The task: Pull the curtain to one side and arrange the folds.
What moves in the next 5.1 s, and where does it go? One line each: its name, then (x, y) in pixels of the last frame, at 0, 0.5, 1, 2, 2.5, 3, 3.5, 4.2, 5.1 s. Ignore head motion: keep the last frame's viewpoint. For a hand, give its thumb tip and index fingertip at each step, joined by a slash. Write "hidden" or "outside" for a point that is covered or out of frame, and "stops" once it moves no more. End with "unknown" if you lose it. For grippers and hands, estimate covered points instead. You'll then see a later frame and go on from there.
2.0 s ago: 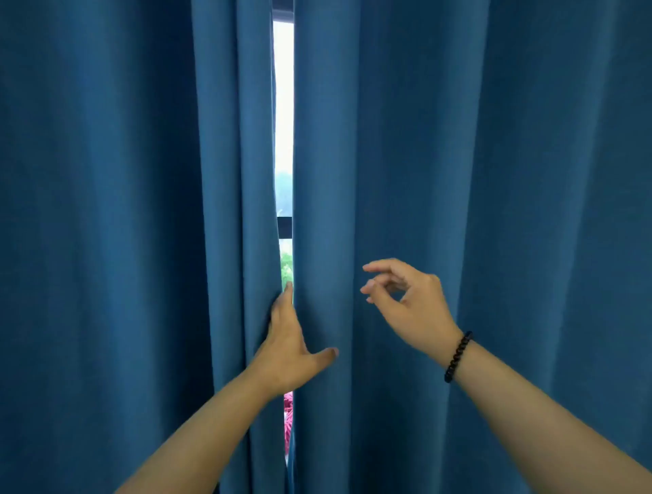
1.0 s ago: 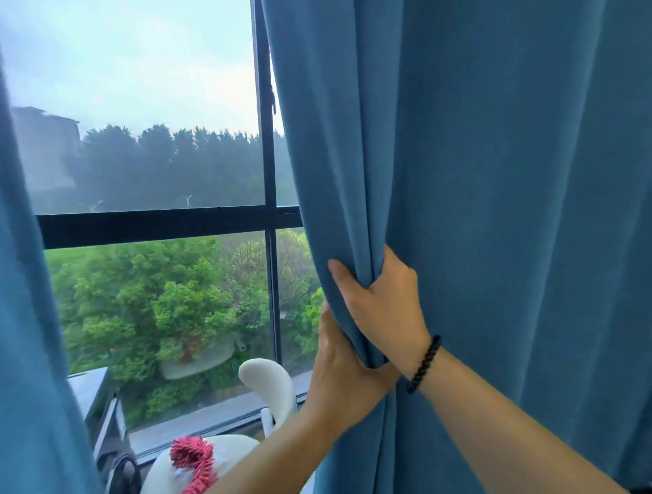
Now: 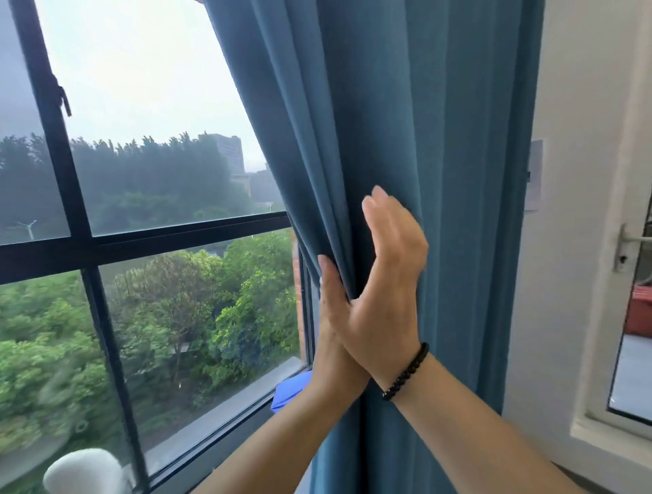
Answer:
blue curtain panel: (397, 214) (446, 213) (453, 215) (459, 211) (460, 205) (464, 195) (464, 198) (484, 193) (496, 187)
left hand: (382, 319)/(379, 314) (471, 327)/(417, 268) (459, 261)/(413, 231) (465, 240)/(460, 234) (482, 240)/(475, 235) (473, 226)/(449, 208) (457, 224)/(426, 210) (474, 219)/(456, 218) (491, 225)/(483, 214)
right hand: (329, 248)/(375, 195) (428, 220)/(432, 228) (451, 203)/(454, 209) (470, 187)/(472, 185) (483, 192)/(484, 190) (483, 187)/(483, 187) (458, 189)/(457, 188) (471, 190)/(495, 169) (488, 187)/(495, 181)

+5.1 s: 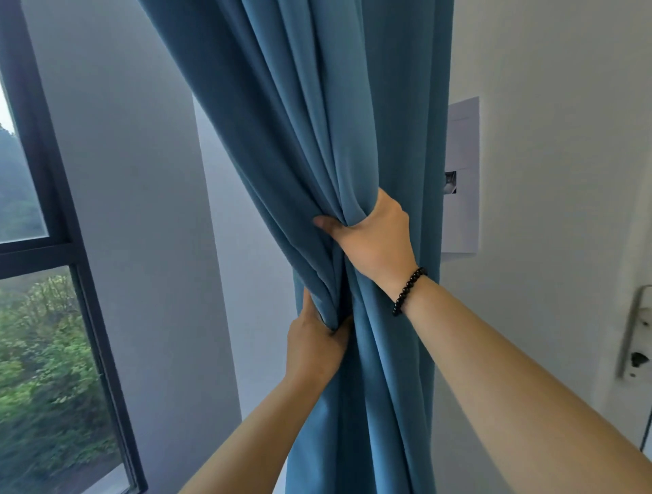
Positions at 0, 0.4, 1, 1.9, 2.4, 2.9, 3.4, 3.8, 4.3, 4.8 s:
blue curtain panel: (346, 214) (362, 236) (366, 227) (390, 220) (402, 213) (392, 220) (374, 228) (357, 264) (268, 267) hidden
left hand: (347, 317)/(331, 283) (360, 304)/(318, 271) (369, 296)/(325, 260) (397, 273)/(378, 260) (396, 275)/(390, 262) (392, 287)/(379, 277) (370, 336)/(354, 306) (330, 361)/(264, 318) (216, 438)/(198, 391) unknown
right hand: (314, 216)/(341, 198) (336, 204)/(356, 186) (352, 192)/(370, 173) (386, 184)/(403, 170) (396, 185)/(412, 176) (385, 196)/(403, 185) (360, 235)/(396, 199) (340, 272)/(405, 216) (75, 306)/(19, 208) unknown

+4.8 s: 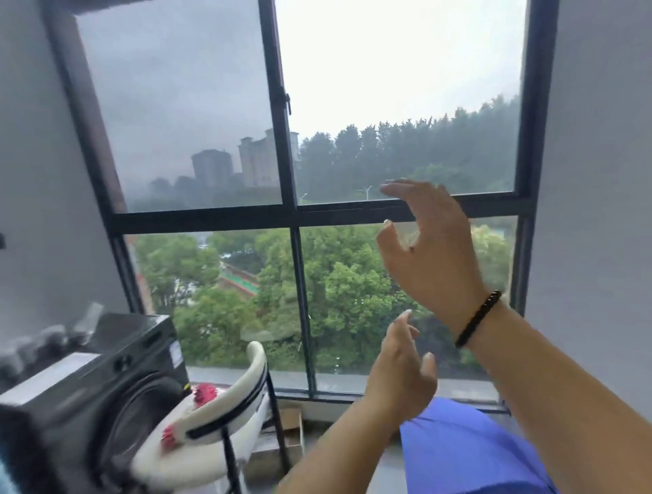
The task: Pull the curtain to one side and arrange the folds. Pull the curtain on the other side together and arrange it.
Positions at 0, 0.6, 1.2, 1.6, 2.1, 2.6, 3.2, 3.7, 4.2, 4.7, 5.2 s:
left hand: (427, 349)/(409, 309) (46, 367)/(22, 323) outside outside outside outside outside outside outside outside outside
right hand: (388, 222)/(381, 192) (15, 279)/(10, 250) outside outside outside outside outside outside outside outside outside

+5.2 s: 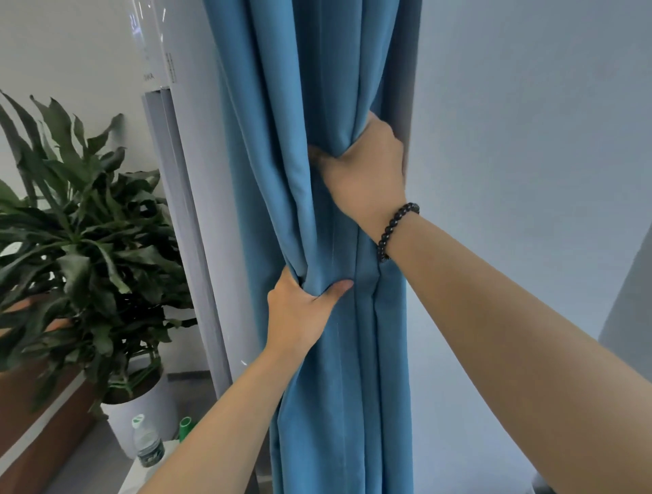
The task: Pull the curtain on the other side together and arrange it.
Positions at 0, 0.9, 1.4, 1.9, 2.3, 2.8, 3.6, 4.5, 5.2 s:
blue curtain panel: (326, 234) (294, 191) (303, 185) (292, 172) (286, 161) (303, 165) (314, 168) (306, 168) (295, 161)
left hand: (351, 281)/(322, 259) (316, 221)/(301, 210) (323, 213)/(309, 203) (314, 216)/(289, 192) (305, 189)/(253, 160) (299, 194)/(292, 193) (309, 193)/(307, 182) (302, 205)/(297, 192) (316, 220)/(280, 177)
right hand: (300, 144)/(324, 122) (294, 135)/(301, 131) (398, 77)/(416, 58) (288, 95)/(288, 64) (283, 103)/(296, 46) (298, 115)/(312, 63) (312, 115)/(322, 85) (306, 120)/(322, 83) (281, 131)/(324, 90)

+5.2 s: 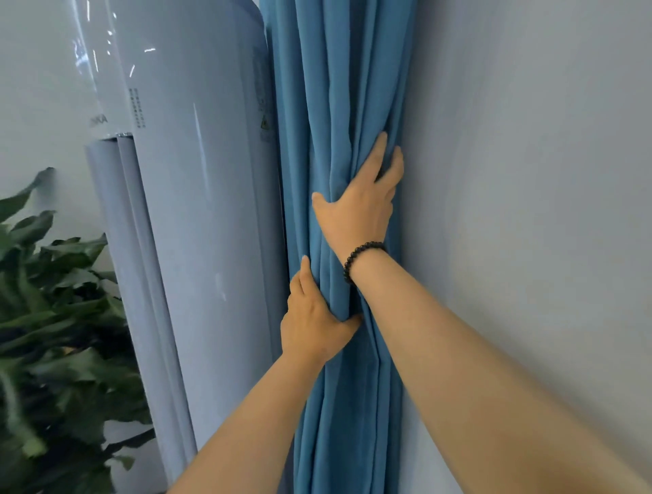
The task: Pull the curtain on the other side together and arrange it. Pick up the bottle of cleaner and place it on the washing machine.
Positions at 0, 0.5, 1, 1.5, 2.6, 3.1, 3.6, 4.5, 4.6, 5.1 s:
blue curtain panel: (341, 234) (398, 284) (505, 330) outside hidden hidden hidden hidden hidden hidden
left hand: (367, 314)/(307, 253) (436, 396)/(325, 293) (501, 490)/(343, 374) outside unknown
right hand: (315, 191)/(384, 137) (349, 278)/(431, 190) (477, 396)/(517, 247) unknown

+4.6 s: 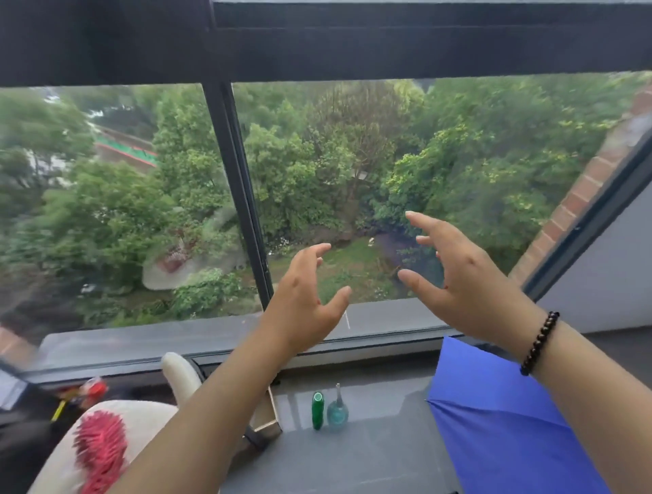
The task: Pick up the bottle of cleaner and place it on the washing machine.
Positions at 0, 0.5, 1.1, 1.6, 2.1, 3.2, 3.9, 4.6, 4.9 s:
green cleaner bottle: (318, 410) (318, 410) (318, 410) (318, 410) (319, 408) (321, 391) (282, 328) outside outside
clear teal spray bottle: (337, 409) (337, 409) (337, 409) (337, 409) (335, 411) (342, 387) (320, 314) (137, 404) outside
left hand: (350, 286)/(331, 243) (358, 315)/(339, 293) (317, 357)/(306, 342) (321, 395)/(304, 380) (326, 420)/(312, 401) (325, 386)/(312, 376) (282, 316)/(262, 299) outside outside
right hand: (401, 272)/(408, 211) (384, 310)/(379, 270) (340, 353)/(341, 328) (334, 384)/(337, 366) (337, 393)/(336, 383) (342, 358)/(339, 352) (317, 257)/(317, 259) (49, 332)/(85, 335) outside

